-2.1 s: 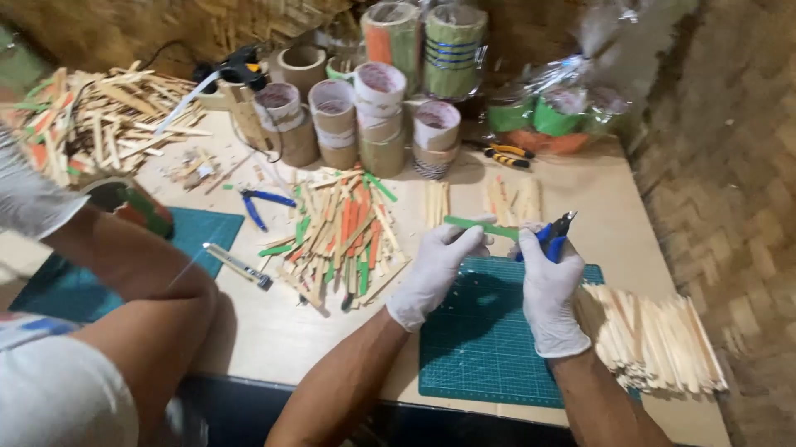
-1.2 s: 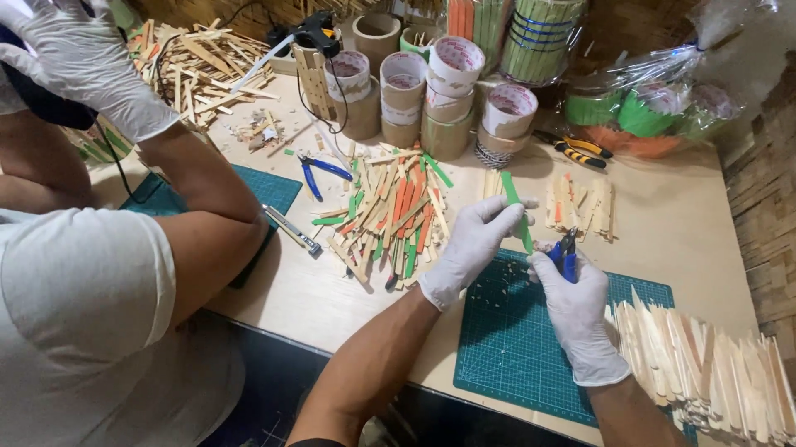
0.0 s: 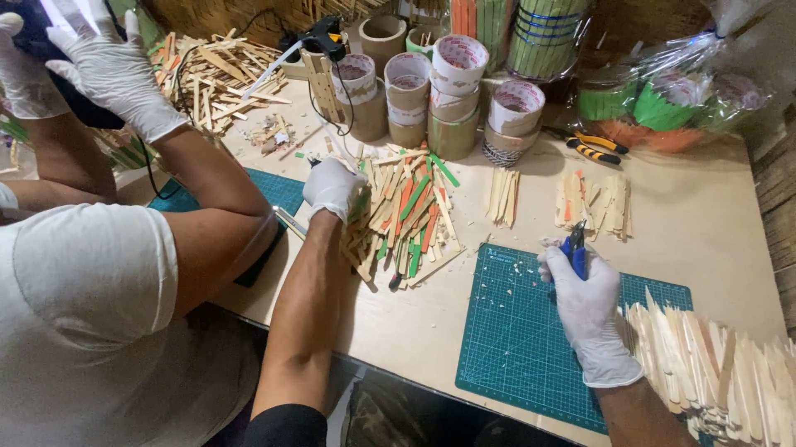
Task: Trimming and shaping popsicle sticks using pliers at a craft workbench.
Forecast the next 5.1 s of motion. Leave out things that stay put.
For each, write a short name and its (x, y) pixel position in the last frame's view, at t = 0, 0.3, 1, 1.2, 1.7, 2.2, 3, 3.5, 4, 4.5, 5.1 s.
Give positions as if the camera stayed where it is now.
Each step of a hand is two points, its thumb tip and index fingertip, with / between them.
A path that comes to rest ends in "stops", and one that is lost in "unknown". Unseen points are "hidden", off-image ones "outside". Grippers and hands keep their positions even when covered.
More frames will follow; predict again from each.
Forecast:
blue-handled cutting pliers: (576, 247) (577, 249) (577, 249) (578, 247) (571, 247) (567, 246) (558, 249) (558, 247) (549, 249) (471, 233) (459, 198)
orange popsicle stick: hidden hidden hidden hidden hidden hidden hidden hidden hidden (400, 184) (385, 177)
left hand: (363, 183)/(349, 181) (361, 181)/(358, 182) (388, 172)/(381, 168) (376, 163)/(373, 167) (436, 224)/(411, 209) (419, 215)/(409, 195) (419, 230)/(412, 233) (425, 227)/(419, 228) (431, 220)/(426, 219) (405, 186)/(402, 192) (388, 178)/(391, 179)
right hand: (546, 248)/(542, 256) (547, 247)/(541, 254) (549, 248)/(543, 255) (548, 247)/(544, 255) (546, 247)/(541, 252) (541, 250)/(538, 251) (537, 253)/(534, 255) (535, 253)/(534, 255) (527, 256)/(523, 261) (466, 246)/(471, 236) (440, 214)/(452, 219)

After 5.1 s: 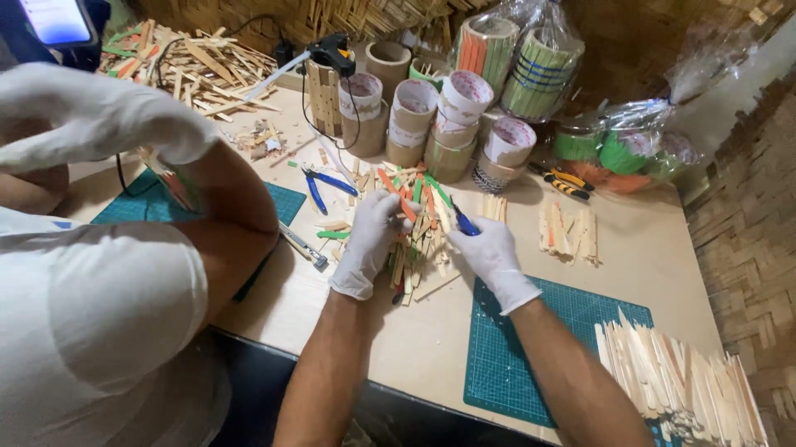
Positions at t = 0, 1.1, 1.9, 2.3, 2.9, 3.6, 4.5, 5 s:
blue-handled cutting pliers: (464, 221) (464, 188) (570, 280) (558, 283) (551, 288) (533, 292) (541, 291) (541, 290)
orange popsicle stick: (397, 195) (413, 213) hidden hidden hidden hidden hidden hidden
green popsicle stick: hidden hidden hidden hidden hidden hidden (451, 198) (418, 200)
left hand: (401, 196)/(402, 198) (410, 203)/(412, 203) (453, 290)/(446, 280) (446, 279)/(449, 274) (397, 190)/(382, 183) (382, 191)/(382, 200) (431, 210)/(435, 204) (422, 207)/(413, 197)
right hand: (446, 235)/(456, 241) (442, 196)/(444, 201) (545, 274)/(541, 273) (540, 273)/(541, 269) (535, 282)/(534, 270) (521, 290)/(521, 271) (525, 286)/(525, 270) (526, 285)/(525, 271)

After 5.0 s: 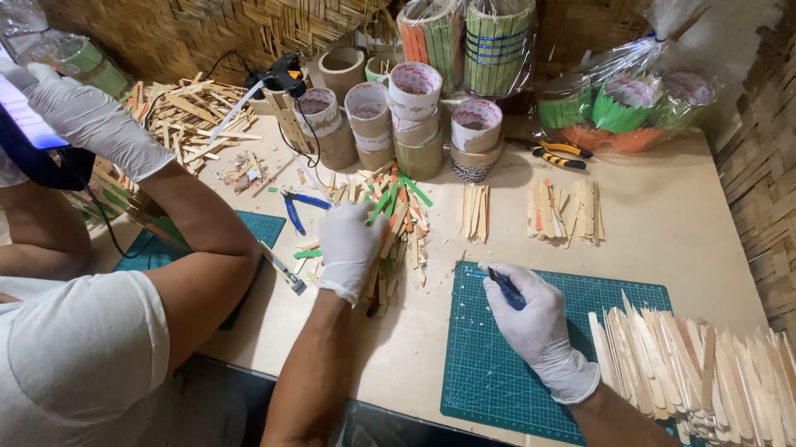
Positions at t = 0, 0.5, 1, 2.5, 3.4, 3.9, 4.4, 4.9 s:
blue-handled cutting pliers: (505, 287) (506, 287) (514, 284) (510, 283) (504, 284) (502, 285) (499, 285) (534, 257)
green popsicle stick: hidden hidden hidden hidden hidden (380, 220) (385, 208) (506, 242)
left hand: (383, 213)/(376, 204) (386, 216)/(377, 206) (410, 247)/(399, 242) (379, 244)/(377, 232) (384, 253)/(377, 253) (367, 248)/(368, 247) (362, 238)/(364, 239) (476, 276)/(479, 278)
right hand: (487, 283)/(486, 267) (488, 282)/(488, 276) (494, 276)/(490, 268) (489, 279)/(491, 269) (487, 283)/(490, 271) (485, 284)/(489, 273) (481, 284)/(486, 273) (502, 261)/(499, 257)

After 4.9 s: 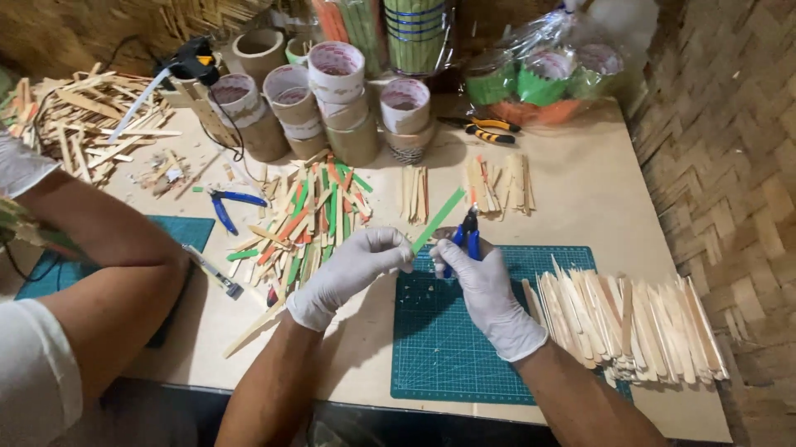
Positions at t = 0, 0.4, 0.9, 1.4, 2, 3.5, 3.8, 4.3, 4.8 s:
blue-handled cutting pliers: (468, 233) (463, 237) (453, 245) (458, 239) (458, 239) (471, 231) stops
green popsicle stick: (437, 221) (443, 226) (431, 228) (424, 218) (437, 226) (307, 188) (301, 197) stops
left hand: (413, 258)/(416, 260) (421, 265)/(423, 266) (437, 267)/(432, 268) (436, 256)/(428, 263) (440, 264)/(436, 267) (313, 210)/(303, 216) (354, 236)/(342, 230) (347, 244)/(342, 247) (324, 242)/(322, 242)
right hand: (438, 240)/(435, 236) (436, 244)/(435, 243) (431, 250)/(430, 255) (433, 247)/(432, 259) (433, 247)/(433, 256) (440, 242)/(443, 248) stops

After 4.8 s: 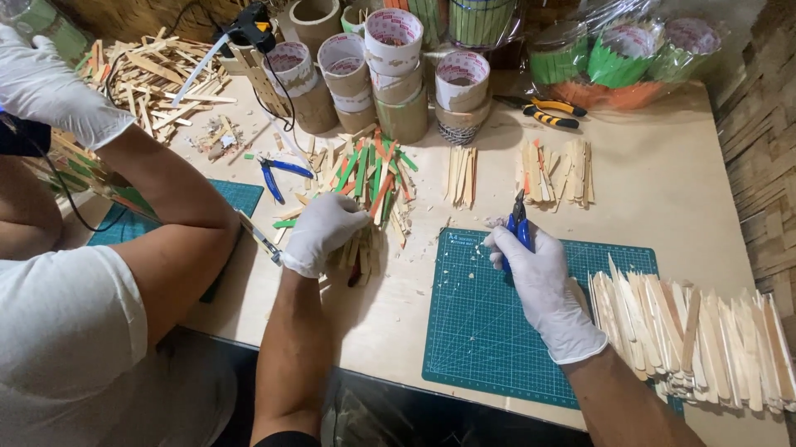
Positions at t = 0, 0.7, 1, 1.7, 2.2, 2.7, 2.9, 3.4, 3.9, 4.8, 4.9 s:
blue-handled cutting pliers: (517, 221) (520, 227) (520, 226) (517, 224) (517, 225) (525, 226) (547, 221) (531, 222) (502, 230) (539, 215) (538, 214)
pale olive-green popsicle stick: hidden hidden hidden (368, 212) (395, 201) (460, 244) (471, 228) (467, 205) (436, 199) (486, 233) (487, 234)
left hand: (366, 219)/(363, 219) (369, 212)/(374, 205) (409, 243)/(404, 234) (350, 229)/(355, 221) (363, 220)/(377, 209) (427, 245)/(445, 236) (420, 234)/(433, 198) (469, 225)/(472, 189) (460, 209)/(473, 211) (468, 244)/(473, 255) (467, 244)/(474, 255)
right hand: (486, 234)/(487, 240) (489, 233)/(493, 240) (491, 231)/(496, 237) (491, 231)/(494, 237) (489, 233)/(490, 239) (493, 227)/(501, 230) (509, 216)/(518, 219) (495, 223)/(501, 227) (478, 238)/(480, 236) (503, 227)/(512, 211) (503, 226)/(511, 210)

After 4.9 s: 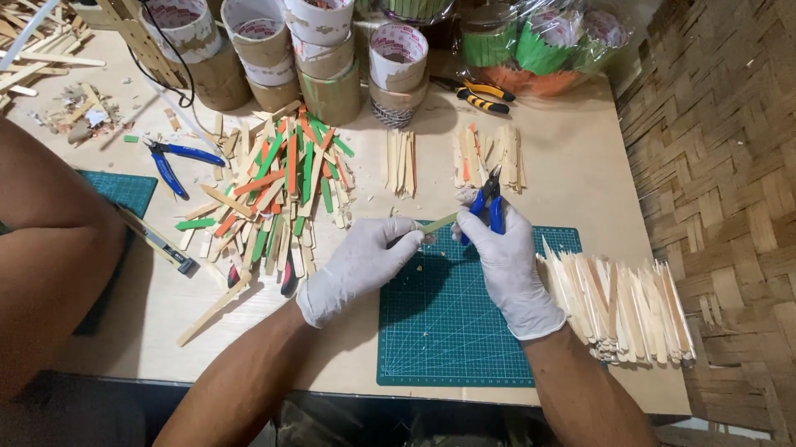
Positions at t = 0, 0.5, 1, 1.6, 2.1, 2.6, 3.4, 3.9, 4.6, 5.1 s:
blue-handled cutting pliers: (489, 201) (500, 196) (497, 199) (504, 196) (495, 201) (491, 199) (479, 207) (448, 227) (443, 231) (438, 236)
pale olive-green popsicle stick: (439, 223) (442, 225) (436, 215) (440, 213) (438, 219) (431, 212) (425, 201) (416, 191) (421, 194) (428, 203)
left hand: (421, 236)/(427, 246) (418, 230)/(429, 223) (415, 219)/(414, 203) (416, 213)/(421, 202) (425, 225)/(422, 205) (418, 220)/(418, 213) (415, 217)/(419, 210) (403, 207)/(409, 200) (410, 215)/(415, 199) (422, 225)/(422, 207)
right hand: (455, 215)/(462, 198) (464, 207)/(471, 193) (462, 208)/(469, 194) (465, 205)/(474, 192) (463, 205)/(470, 195) (461, 210)/(467, 194) (451, 212)/(454, 213) (435, 231)/(436, 217) (429, 236)/(432, 218) (427, 240)/(429, 226)

